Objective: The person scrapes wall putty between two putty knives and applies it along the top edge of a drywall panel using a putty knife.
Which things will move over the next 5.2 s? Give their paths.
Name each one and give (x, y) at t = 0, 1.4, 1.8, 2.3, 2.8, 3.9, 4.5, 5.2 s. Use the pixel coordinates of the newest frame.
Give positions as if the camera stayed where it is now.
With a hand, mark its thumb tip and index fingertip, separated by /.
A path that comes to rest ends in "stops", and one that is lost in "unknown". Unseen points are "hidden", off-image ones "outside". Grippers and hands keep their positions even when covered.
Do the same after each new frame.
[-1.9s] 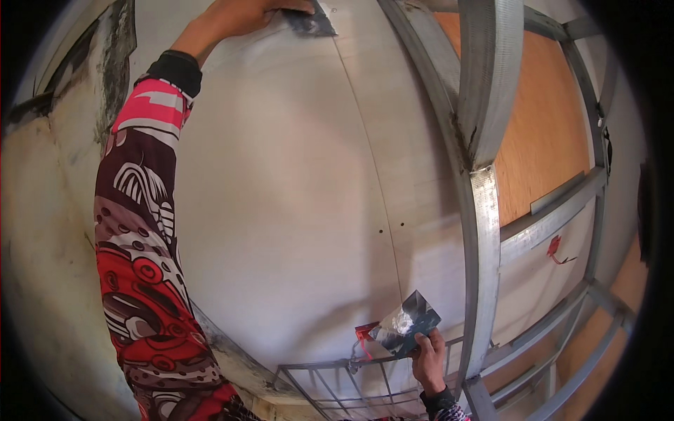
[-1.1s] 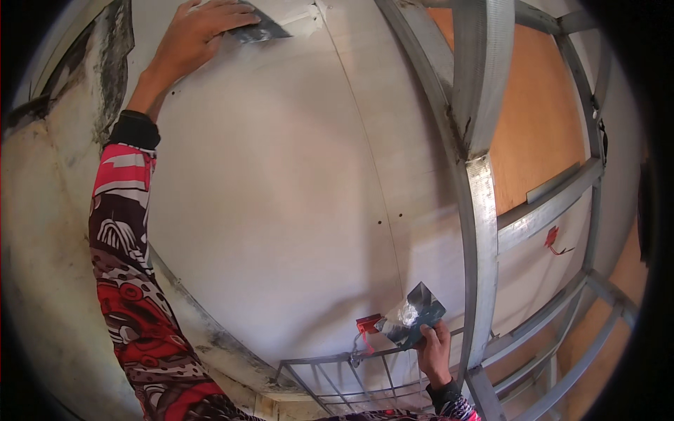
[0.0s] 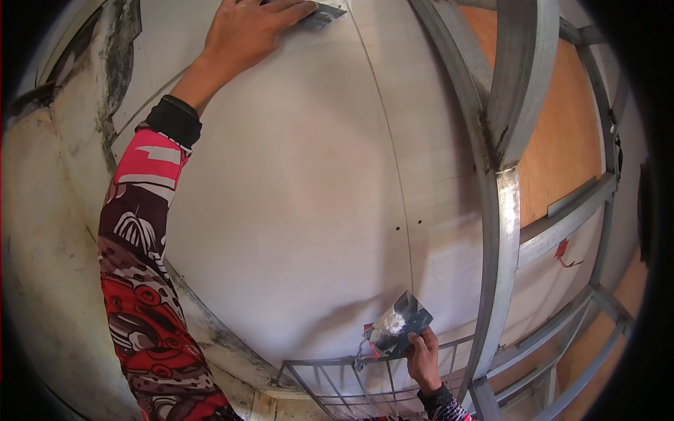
flat steel putty knife: (316, 15) hidden outside (291, 30) (302, 208) (358, 353) (330, 333) (361, 340)
stacked steel putty knives with putty: (400, 325) (398, 328) (400, 325) (401, 326) (400, 328) (400, 326) (391, 352) (393, 337)
left hand: (288, 19)/(311, 6) (289, 3)/outside (286, 11)/outside (264, 38)/(303, 25) (289, 229)/(290, 221) (351, 359)/(353, 358) (324, 342)/(324, 336) (341, 356)/(352, 342)
right hand: (411, 335)/(406, 324) (411, 336)/(406, 326) (413, 335)/(408, 323) (413, 335)/(409, 322) (415, 338)/(411, 326) (411, 337)/(406, 331) (403, 360)/(400, 355) (408, 343)/(403, 336)

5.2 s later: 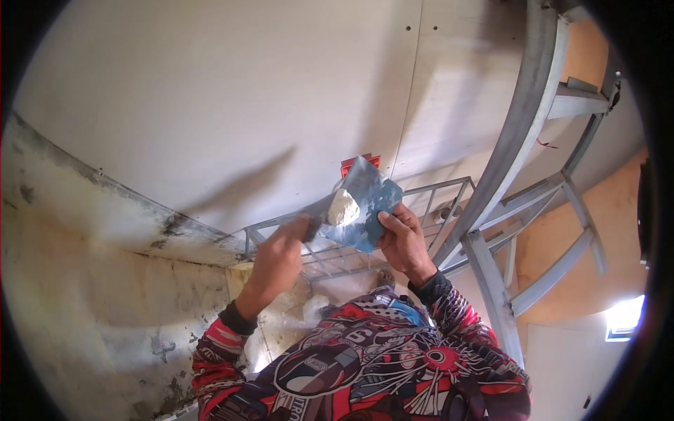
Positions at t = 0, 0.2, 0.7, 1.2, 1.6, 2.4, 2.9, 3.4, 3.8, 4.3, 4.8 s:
flat steel putty knife: (316, 214) (288, 208) (330, 244) (326, 230) (336, 237) hidden hidden hidden hidden hidden hidden
stacked steel putty knives with putty: (361, 205) (368, 202) (365, 199) (371, 198) (372, 200) (387, 189) (395, 175) stops
left hand: (295, 242)/(305, 220) (280, 227)/(279, 227) (311, 249)/(314, 241) (296, 247)/(322, 227) (309, 252)/(324, 236) unknown
right hand: (383, 213)/(374, 203) (393, 210)/(384, 199) (390, 205)/(379, 195) (393, 203)/(383, 192) (389, 204)/(379, 196) (408, 196)/(400, 185) (415, 184)/(410, 173) stops

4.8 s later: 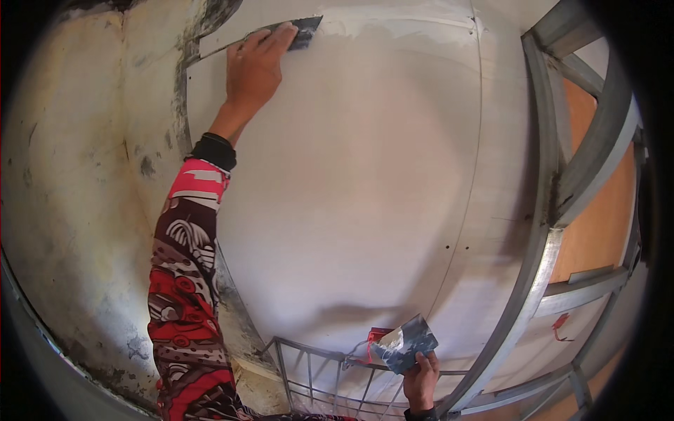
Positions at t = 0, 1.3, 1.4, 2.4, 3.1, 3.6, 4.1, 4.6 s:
flat steel putty knife: (293, 35) (404, 16) (424, 26) (265, 51) (296, 23) (415, 25) (479, 94) (367, 340)
stacked steel putty knives with putty: (405, 343) (405, 343) (407, 343) (403, 344) (406, 346) (405, 344) (406, 346) (388, 337)
left hand: (276, 53)/(294, 30) (398, 48)/(397, 42) (399, 50)/(402, 42) (258, 72)/(275, 49) (296, 49)/(293, 32) (413, 53)/(408, 42) (459, 113)/(460, 105) (337, 336)/(363, 332)
right hand: (419, 355)/(419, 345) (420, 352)/(420, 341) (420, 352)/(420, 341) (415, 354)/(416, 342) (420, 356)/(420, 345) (418, 354)/(418, 344) (419, 356)/(419, 347) (394, 352)/(390, 336)

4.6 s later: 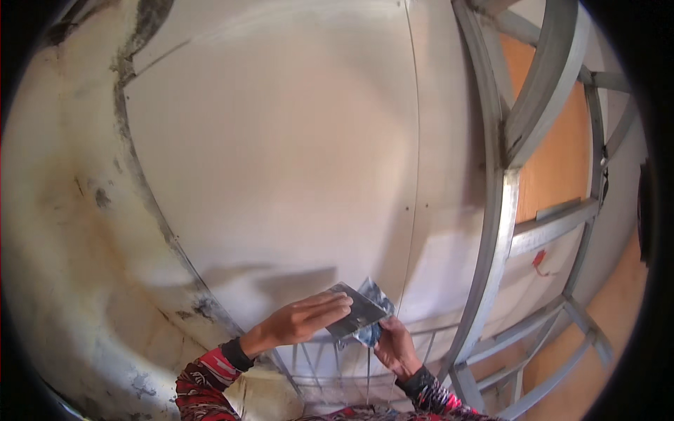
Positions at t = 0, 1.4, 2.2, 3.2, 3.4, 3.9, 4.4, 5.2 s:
flat steel putty knife: (352, 312) (317, 335) hidden outside outside outside outside (362, 8)
stacked steel putty knives with putty: (373, 305) (359, 332) (389, 312) (398, 311) stops
left hand: (322, 315)/(346, 305) (292, 335)/(307, 331) outside outside outside outside outside outside/(361, 4)
right hand: (383, 318)/(374, 303) (376, 325)/(366, 322) (403, 318)/(396, 309) (412, 316)/(406, 306) stops

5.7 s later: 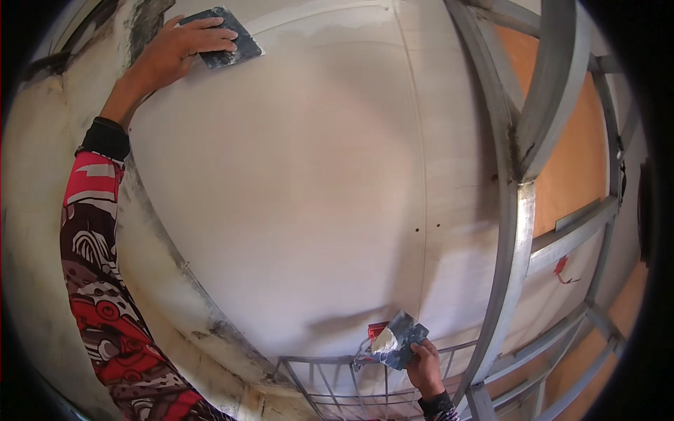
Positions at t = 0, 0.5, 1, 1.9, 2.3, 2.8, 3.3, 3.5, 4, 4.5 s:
flat steel putty knife: (222, 38) (202, 137) (354, 334) (368, 361) (357, 358) (359, 380) (188, 158) (165, 69) (165, 117) (150, 85)
stacked steel putty knives with putty: (399, 340) (396, 344) (395, 335) (385, 335) (380, 341) (373, 340) (376, 340) stops
left hand: (183, 51)/(228, 46) (191, 166)/(190, 152) (346, 352)/(347, 344) (353, 375)/(361, 363) (343, 376)/(349, 362) (347, 383)/(349, 375) (175, 172)/(179, 158) (147, 99)/(149, 78) (166, 139)/(167, 114) (166, 105)/(162, 101)
right hand: (414, 345)/(408, 335) (411, 348)/(408, 334) (409, 342)/(403, 331) (397, 340)/(391, 333) (391, 344)/(385, 339) (382, 346)/(377, 342) (390, 341)/(383, 336) (395, 340)/(388, 332) stops

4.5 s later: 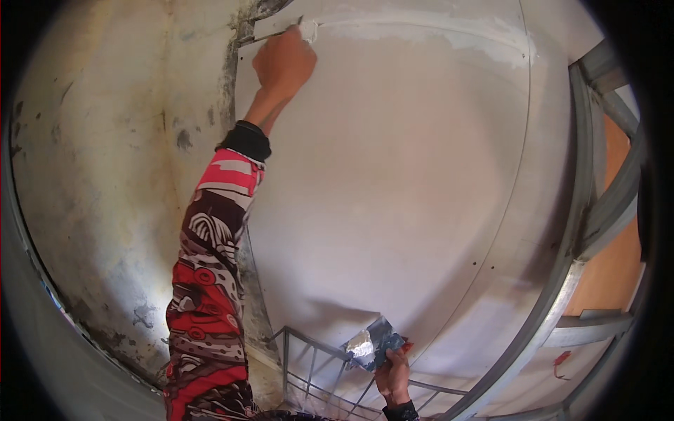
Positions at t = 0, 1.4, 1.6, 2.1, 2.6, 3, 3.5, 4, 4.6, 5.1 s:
flat steel putty knife: (294, 24) (295, 48) (266, 21) (285, 37) (294, 61) (300, 36) (448, 52) (349, 288) (337, 309) (328, 316)
stacked steel putty knives with putty: (375, 342) (368, 342) (368, 343) (372, 346) (371, 349) (371, 348) (369, 345) (368, 341) (362, 341) (351, 344)
left hand: (300, 48)/(296, 43) (280, 64)/(296, 45) (269, 45)/(273, 28) (266, 56)/(280, 39) (280, 79)/(292, 60) (299, 59)/(296, 52) (429, 74)/(428, 65) (339, 296)/(342, 293) (323, 319)/(326, 316) (318, 318)/(326, 312)
right hand: (388, 352)/(385, 340) (384, 351)/(382, 339) (384, 353)/(381, 341) (387, 355)/(385, 345) (387, 355)/(388, 344) (385, 357)/(386, 345) (384, 354)/(383, 342) (379, 352)/(382, 341) (373, 353)/(375, 344) (361, 349)/(350, 339)

